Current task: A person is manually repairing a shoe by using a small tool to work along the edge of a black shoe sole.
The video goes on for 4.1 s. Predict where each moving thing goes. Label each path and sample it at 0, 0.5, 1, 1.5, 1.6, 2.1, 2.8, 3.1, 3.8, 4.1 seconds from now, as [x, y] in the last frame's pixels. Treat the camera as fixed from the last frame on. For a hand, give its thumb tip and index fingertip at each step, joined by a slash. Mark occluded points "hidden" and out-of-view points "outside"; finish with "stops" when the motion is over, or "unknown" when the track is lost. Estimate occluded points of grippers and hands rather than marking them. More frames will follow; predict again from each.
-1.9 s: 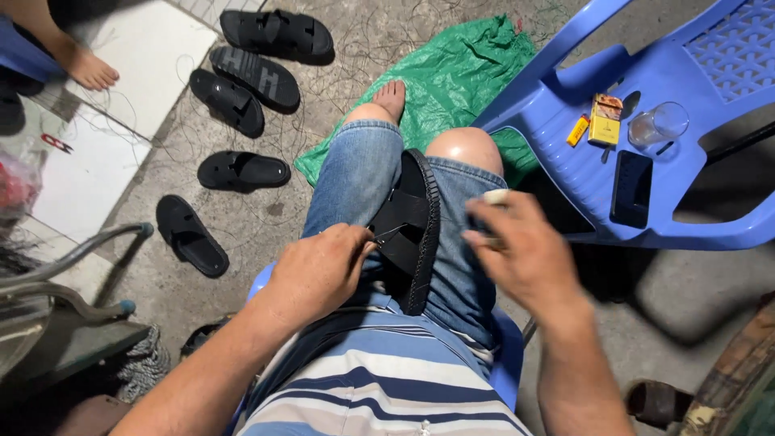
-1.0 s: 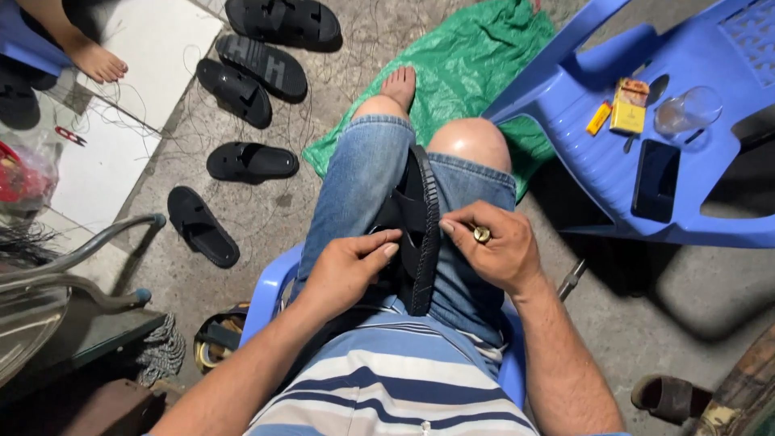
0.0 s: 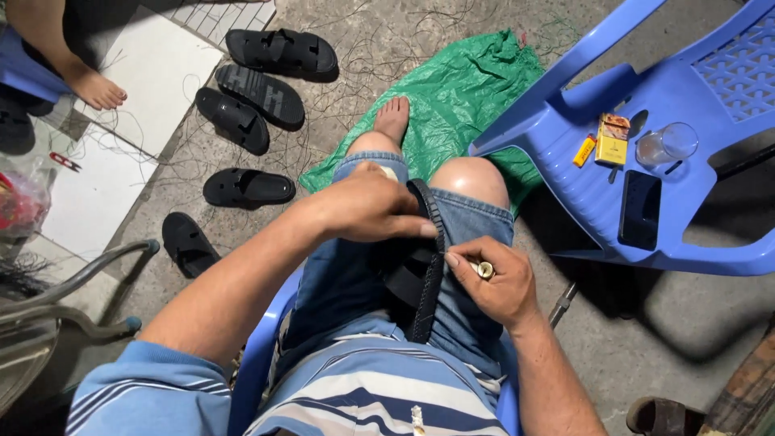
black slide sandal: [418, 262] [439, 250] [379, 288] [406, 268] [413, 265] [407, 276] [404, 282] [408, 263] [408, 251] [406, 254]
brass-handled stitching awl: [484, 270] [482, 264] [456, 271] [469, 180] [447, 170] [421, 200] [421, 214] [422, 200] [429, 196] [435, 194]
short cigarette: [417, 420] [417, 420] [281, 299] [231, 254] [247, 268] [269, 276] [251, 267] [231, 250] [265, 200] [270, 216]
left hand: [433, 233]/[413, 231] [380, 308]/[418, 282] outside [232, 264]/[221, 226] [247, 277]/[245, 257] [271, 280]/[273, 272] [254, 272]/[254, 267] [233, 251]/[234, 246] [269, 209]/[263, 187] [266, 228]/[262, 218]
right hand: [448, 253]/[448, 248] [451, 254]/[455, 247] [421, 272]/[443, 226] [435, 184]/[446, 159] [420, 176]/[432, 153] [400, 215]/[403, 180] [404, 221]/[411, 192] [405, 209]/[408, 182] [409, 195]/[413, 172] [407, 190]/[412, 176]

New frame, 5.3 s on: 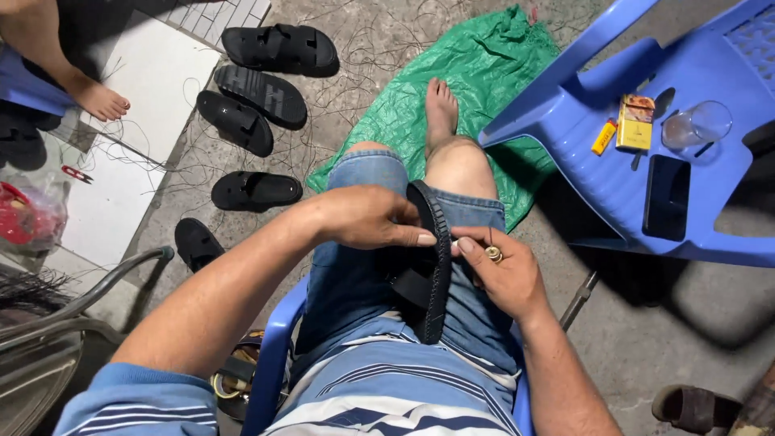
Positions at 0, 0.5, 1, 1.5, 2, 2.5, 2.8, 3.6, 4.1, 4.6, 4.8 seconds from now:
brass-handled stitching awl: [493, 253] [491, 256] [490, 254] [496, 256] [505, 264] [489, 257] [493, 259] [491, 253] hidden hidden hidden
black stitching thread: [451, 240] [456, 246] [453, 246] [454, 247] [409, 244] [364, 241] [337, 240] stops
left hand: [434, 240]/[416, 240] [430, 256]/[421, 261] [416, 240]/[418, 225] [232, 178]/[237, 177] [410, 272]/[406, 206] [435, 273]/[431, 205] [436, 274]/[430, 206] [453, 271]/[441, 203] [450, 266]/[441, 197] [405, 248]/[410, 243] [449, 238]/[458, 229]
right hand: [462, 242]/[456, 231] [462, 241]/[458, 250] [462, 238]/[459, 248] [467, 249]/[464, 257] [495, 269]/[473, 245] [484, 260]/[465, 248] [484, 258]/[462, 246] [478, 250]/[462, 241] [462, 249]/[456, 238] [467, 264]/[464, 247] [466, 262]/[461, 243]

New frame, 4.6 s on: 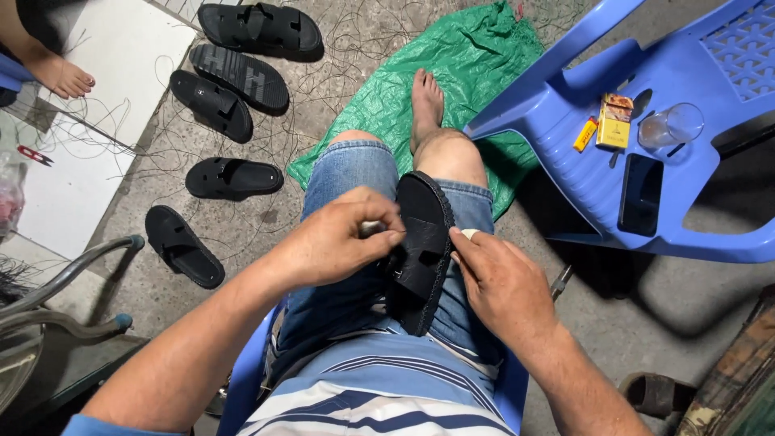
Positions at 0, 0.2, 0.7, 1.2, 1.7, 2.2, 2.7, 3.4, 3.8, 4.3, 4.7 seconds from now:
brass-handled stitching awl: hidden hidden hidden hidden hidden hidden [502, 260] [490, 261] [483, 262] [484, 243] [487, 240]
black stitching thread: [326, 232] [327, 233] [330, 237] [329, 238] [321, 236] [467, 233] [459, 247] [440, 262] [453, 248] [370, 216] [449, 232]
left hand: [395, 238]/[400, 233] [441, 228]/[449, 220] [426, 235]/[422, 222] [418, 229]/[416, 212] [404, 240]/[453, 216] [404, 245]/[449, 213] [434, 253]/[437, 245] [415, 268]/[423, 264] [372, 237]/[374, 224] [331, 121]/[356, 139] [374, 174]/[391, 124]
right hand: [456, 255]/[453, 238] [455, 253]/[451, 234] [452, 254]/[452, 227] [451, 252]/[451, 227] [456, 261]/[450, 234] [531, 290]/[499, 238] [467, 257]/[462, 253] [731, 286]/[730, 270] [471, 253]/[470, 235] [457, 238]/[456, 238] [458, 237]/[453, 232]

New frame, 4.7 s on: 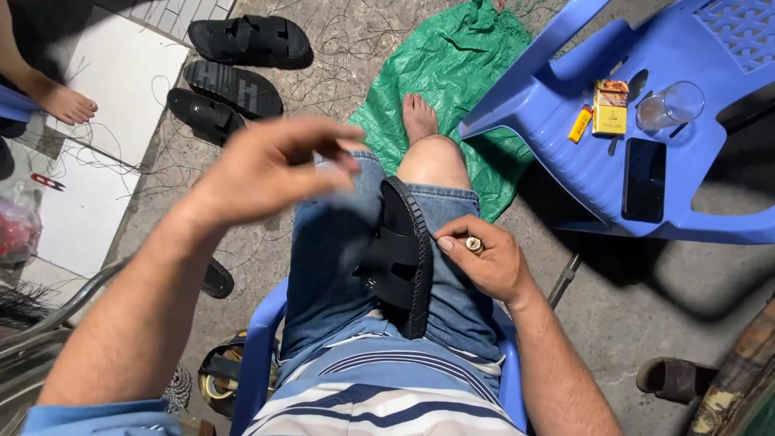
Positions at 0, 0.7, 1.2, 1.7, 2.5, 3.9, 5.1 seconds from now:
black slide sandal: [400, 258] [400, 258] [400, 258] [379, 240] [398, 249] [410, 241] [402, 245]
brass-handled stitching awl: [472, 243] [476, 250] [485, 201] [388, 214] [420, 208] [458, 255] hidden
left hand: [343, 190]/[360, 138] [357, 198]/[371, 185] [309, 253]/[296, 257] [380, 315]/[369, 282] [395, 286]/[390, 235] [409, 264]/[399, 222] [351, 247]/[356, 242]
right hand: [442, 243]/[438, 238] [440, 245]/[435, 238] [458, 197]/[460, 173] [370, 214]/[363, 179] [392, 215]/[391, 182] [459, 260]/[433, 244] [428, 263]/[429, 245]

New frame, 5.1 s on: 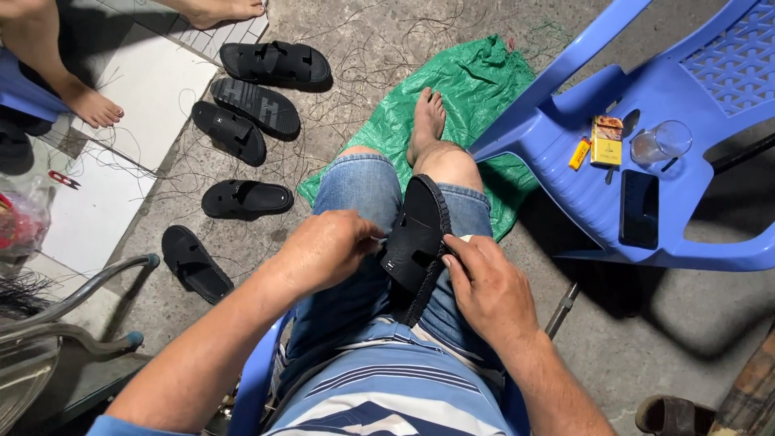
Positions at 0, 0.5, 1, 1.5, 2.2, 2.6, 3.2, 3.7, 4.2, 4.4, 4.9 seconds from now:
brass-handled stitching awl: hidden hidden hidden hidden hidden [502, 261] [500, 263] [497, 238] [510, 230] [488, 235] [467, 260]
black stitching thread: hidden hidden hidden [333, 236] [409, 238] [458, 239] [457, 246] [453, 235] [453, 227] [445, 229] [439, 254]
left hand: [373, 243]/[377, 240] [392, 204]/[385, 190] [433, 234]/[445, 228] [426, 241]/[418, 228] [408, 240]/[443, 225] [437, 262]/[448, 225] [441, 238]/[445, 229] [430, 230]/[436, 219] [438, 239]/[439, 231] [436, 238]/[436, 232] [420, 265]/[427, 259]
right hand: [445, 260]/[446, 244] [444, 260]/[445, 243] [447, 259]/[446, 239] [442, 252]/[448, 234] [458, 275]/[449, 248] [503, 270]/[480, 235] [466, 267]/[469, 219] [469, 229]/[469, 230] [470, 226]/[475, 204] [454, 229]/[448, 221] [444, 263]/[445, 254]

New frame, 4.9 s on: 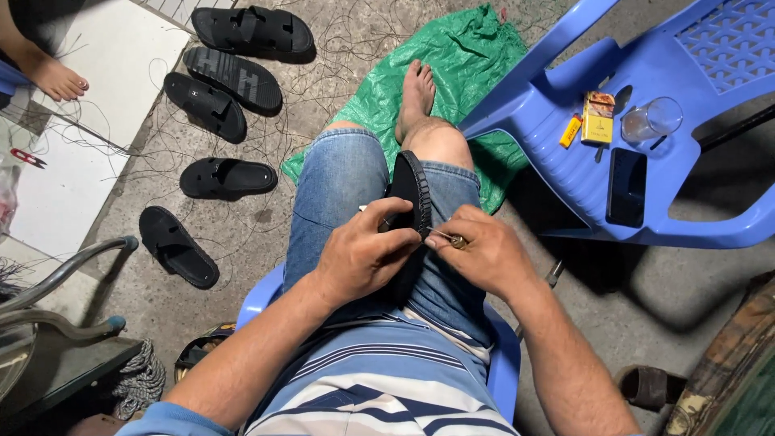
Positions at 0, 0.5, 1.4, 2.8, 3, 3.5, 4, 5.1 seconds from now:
brass-handled stitching awl: [457, 241] [723, 238] [482, 230] [471, 238] [467, 235] [469, 232] [466, 225] hidden
black stitching thread: [429, 235] [454, 241] [438, 222] hidden [316, 199] [316, 199] [316, 199] hidden
left hand: [410, 247]/[416, 240] [405, 249]/[408, 240] [391, 211]/[398, 175] [412, 250]/[410, 186] [418, 250]/[416, 187] [424, 245]/[421, 188] [431, 240]/[430, 185] [391, 208]/[384, 208]
right hand: [434, 244]/[434, 235] [695, 230]/[702, 217] [453, 223]/[450, 218] [461, 244]/[438, 222] [456, 236]/[438, 222] [464, 235]/[445, 223] [462, 230]/[443, 216] [446, 236]/[441, 222]

